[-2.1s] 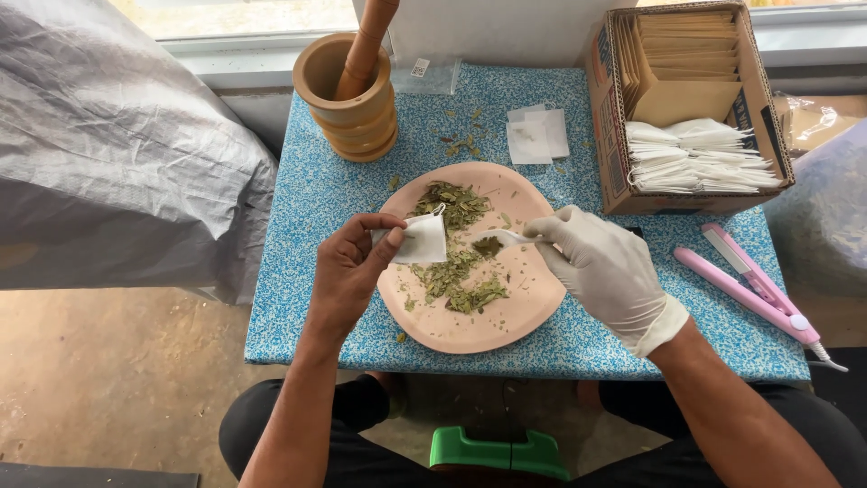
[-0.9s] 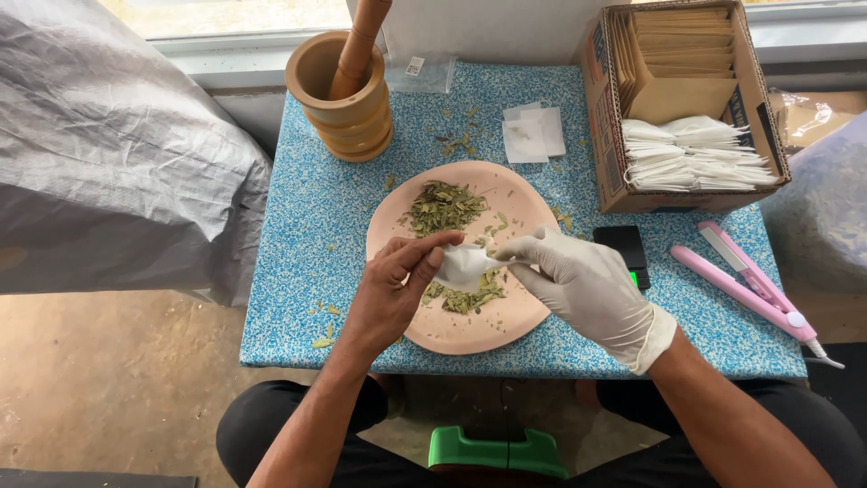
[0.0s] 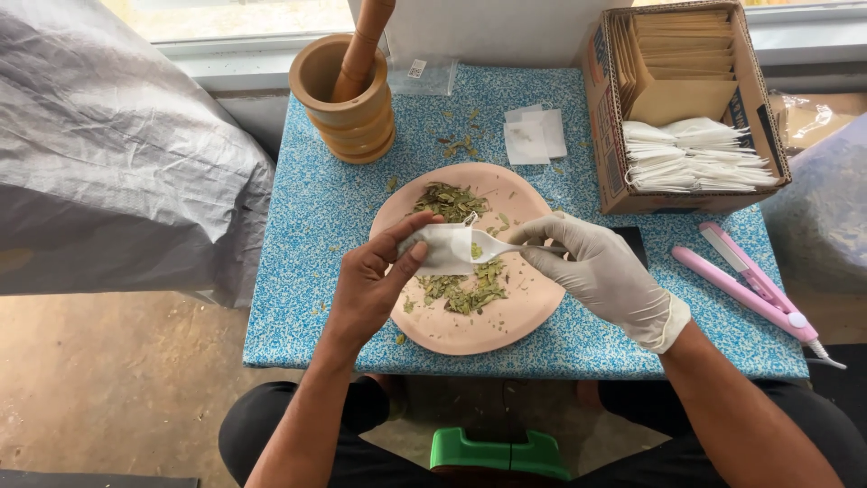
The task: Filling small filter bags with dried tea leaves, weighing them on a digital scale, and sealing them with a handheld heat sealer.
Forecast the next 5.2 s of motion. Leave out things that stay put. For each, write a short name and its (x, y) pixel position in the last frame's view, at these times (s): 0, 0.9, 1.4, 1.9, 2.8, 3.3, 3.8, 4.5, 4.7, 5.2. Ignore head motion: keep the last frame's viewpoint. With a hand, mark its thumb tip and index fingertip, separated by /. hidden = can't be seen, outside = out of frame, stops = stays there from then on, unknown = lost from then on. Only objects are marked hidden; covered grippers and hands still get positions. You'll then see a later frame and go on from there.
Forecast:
white filter tea bag: (443, 249) (437, 251) (452, 260) (421, 234) (485, 242) (495, 245) (629, 237) (615, 286) (618, 258) (625, 248)
white plastic spoon: (501, 247) (505, 247) (502, 259) (517, 259) (499, 287) stops
left hand: (426, 249)/(432, 211) (420, 253)/(421, 212) (443, 266)/(439, 225) (397, 233)/(396, 198) (463, 255)/(476, 233) (479, 261)/(495, 248) (403, 222)/(376, 164) (574, 333)/(580, 228) (568, 292)/(567, 209) (465, 250)/(464, 200)
right hand: (522, 252)/(508, 241) (538, 245)/(524, 246) (524, 257)/(504, 249) (550, 265)/(533, 254) (497, 260)/(495, 251) (506, 273)/(509, 252) (662, 250)/(655, 239) (640, 284)/(620, 249) (647, 258)/(629, 235) (643, 244)/(633, 225)

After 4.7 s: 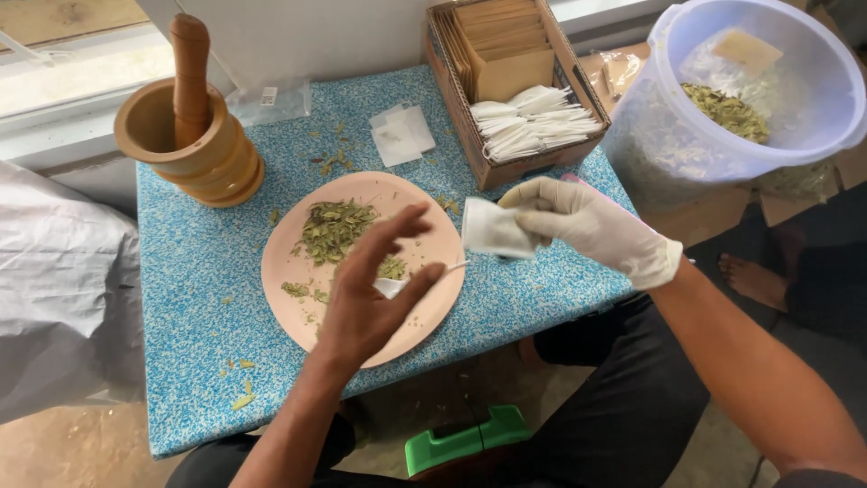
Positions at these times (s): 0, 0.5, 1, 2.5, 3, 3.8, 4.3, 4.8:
white filter tea bag: (494, 229) (506, 219) (499, 213) (497, 212) (489, 207) (360, 271) (312, 275) (329, 279)
white plastic spoon: (404, 283) (404, 283) (404, 283) (404, 283) (404, 283) (402, 284) (401, 284) (381, 253)
left hand: (446, 274)/(421, 199) (346, 263)/(329, 216) (344, 265)/(327, 218) (259, 245)/(242, 207) (260, 253)/(243, 215) (374, 291)/(360, 255) (316, 296)/(300, 258) (323, 299)/(317, 258)
right hand: (516, 222)/(497, 207) (519, 210)/(507, 196) (537, 197)/(517, 188) (511, 216)/(515, 197) (502, 210)/(519, 218) (366, 282)/(355, 272) (432, 283)/(437, 264) (435, 240)/(426, 237)

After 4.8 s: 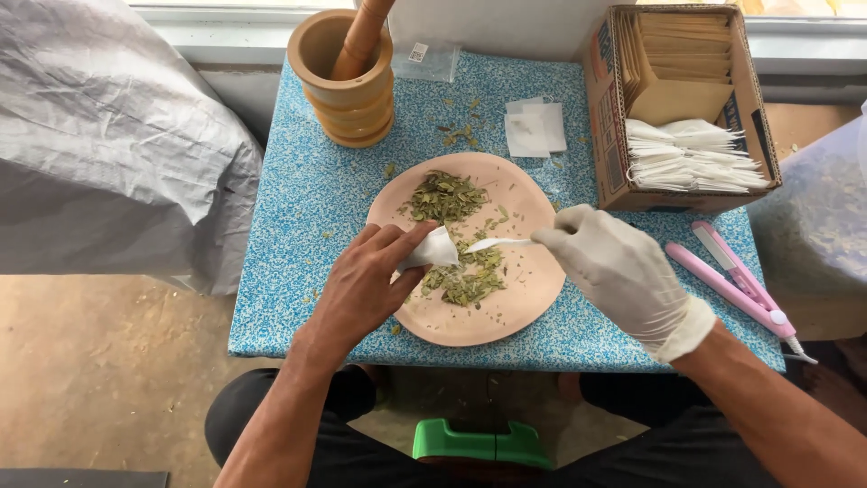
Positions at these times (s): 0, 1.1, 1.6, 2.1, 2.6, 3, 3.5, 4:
white filter tea bag: (432, 248) (461, 243) (451, 239) (425, 229) (459, 209) (491, 217) (612, 210) (619, 239)
white plastic spoon: (500, 241) (502, 241) (495, 240) (514, 225) (489, 272) stops
left hand: (425, 266)/(432, 225) (437, 245)/(445, 223) (423, 235)/(432, 222) (400, 231)/(405, 223) (445, 236)/(429, 224) (482, 249)/(463, 249) (353, 207)/(347, 192) (373, 207)/(364, 196)
right hand: (554, 246)/(543, 239) (532, 238)/(513, 227) (530, 239)/(514, 228) (562, 224)/(547, 213) (504, 275)/(501, 234) (487, 256)/(485, 236) (633, 232)/(640, 224) (651, 269)/(650, 224)

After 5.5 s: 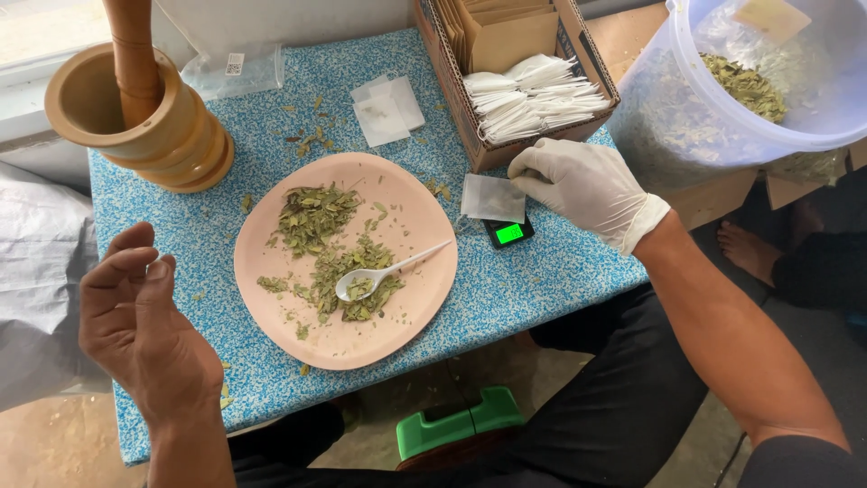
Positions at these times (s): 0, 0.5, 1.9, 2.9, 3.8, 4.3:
white filter tea bag: (493, 199) (492, 198) (480, 204) (382, 296) (340, 247) (301, 249)
pink handheld heat sealer: (598, 212) (598, 212) (598, 212) (598, 212) (598, 212) (610, 198)
left hand: (166, 265)/(145, 261) (162, 265)/(142, 258) (141, 272)/(120, 270) (333, 269)/(410, 271) (329, 272)/(341, 258) (296, 267)/(303, 249)
right hand: (517, 181)/(516, 176) (509, 186)/(510, 180) (467, 238)/(470, 187) (413, 256)/(400, 256) (452, 223)/(442, 174) (589, 225)/(612, 194)

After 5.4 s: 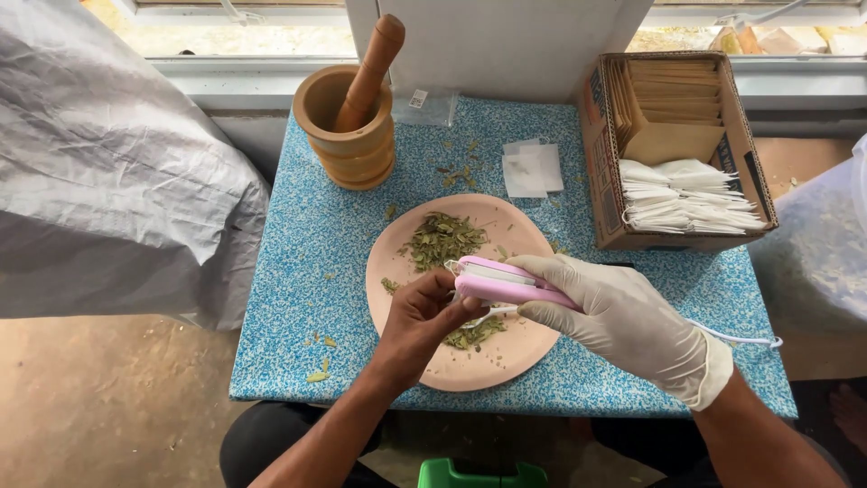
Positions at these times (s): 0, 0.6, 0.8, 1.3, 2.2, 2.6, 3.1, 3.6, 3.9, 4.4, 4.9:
white filter tea bag: (477, 296) (482, 286) (494, 247) (501, 248) (514, 251) (510, 250) (506, 259) (506, 267) (507, 260) (509, 254) (510, 262)
pink handheld heat sealer: (522, 283) (518, 267) (527, 236) (538, 236) (551, 240) (559, 240) (551, 248) (552, 246) (548, 242) stops
left hand: (474, 304)/(476, 295) (477, 300)/(472, 267) (487, 256)/(479, 206) (494, 248)/(501, 217) (508, 259)/(506, 206) (509, 257)/(496, 223) (505, 264)/(496, 247) (500, 259)/(492, 249) (512, 259)/(497, 249) (505, 258)/(488, 246) (510, 259)/(495, 252)
right hand: (525, 312)/(513, 264) (522, 291)/(514, 255) (529, 257)/(525, 220) (537, 248)/(531, 212) (544, 259)/(541, 221) (547, 255)/(534, 228) (550, 256)/(528, 241) (538, 265)/(529, 231) (539, 261)/(537, 223) (544, 261)/(540, 220) (544, 264)/(546, 222)

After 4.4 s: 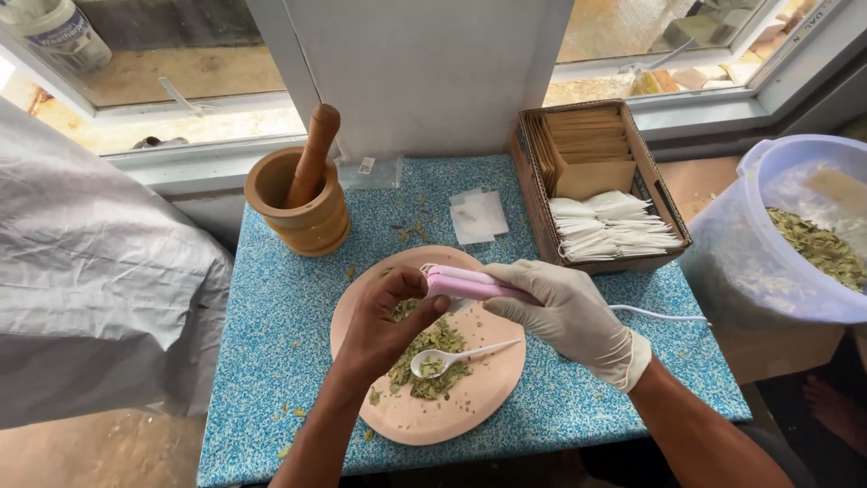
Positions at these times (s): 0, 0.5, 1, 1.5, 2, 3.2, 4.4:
white filter tea bag: (455, 302) (457, 309) (463, 318) (466, 322) (404, 274) (424, 286) (557, 208)
pink handheld heat sealer: (482, 285) (478, 288) (490, 299) (497, 308) (589, 303) (658, 325) (658, 325)
left hand: (451, 307)/(436, 297) (455, 307)/(443, 302) (457, 309)/(454, 303) (460, 316)/(460, 309) (396, 279)/(389, 294) (410, 295)/(407, 298) (355, 278)/(357, 259)
right hand: (486, 305)/(478, 267) (486, 307)/(482, 269) (494, 312)/(492, 278) (501, 323)/(497, 285) (587, 323)/(585, 282) (626, 304)/(632, 298) (557, 202)/(565, 199)

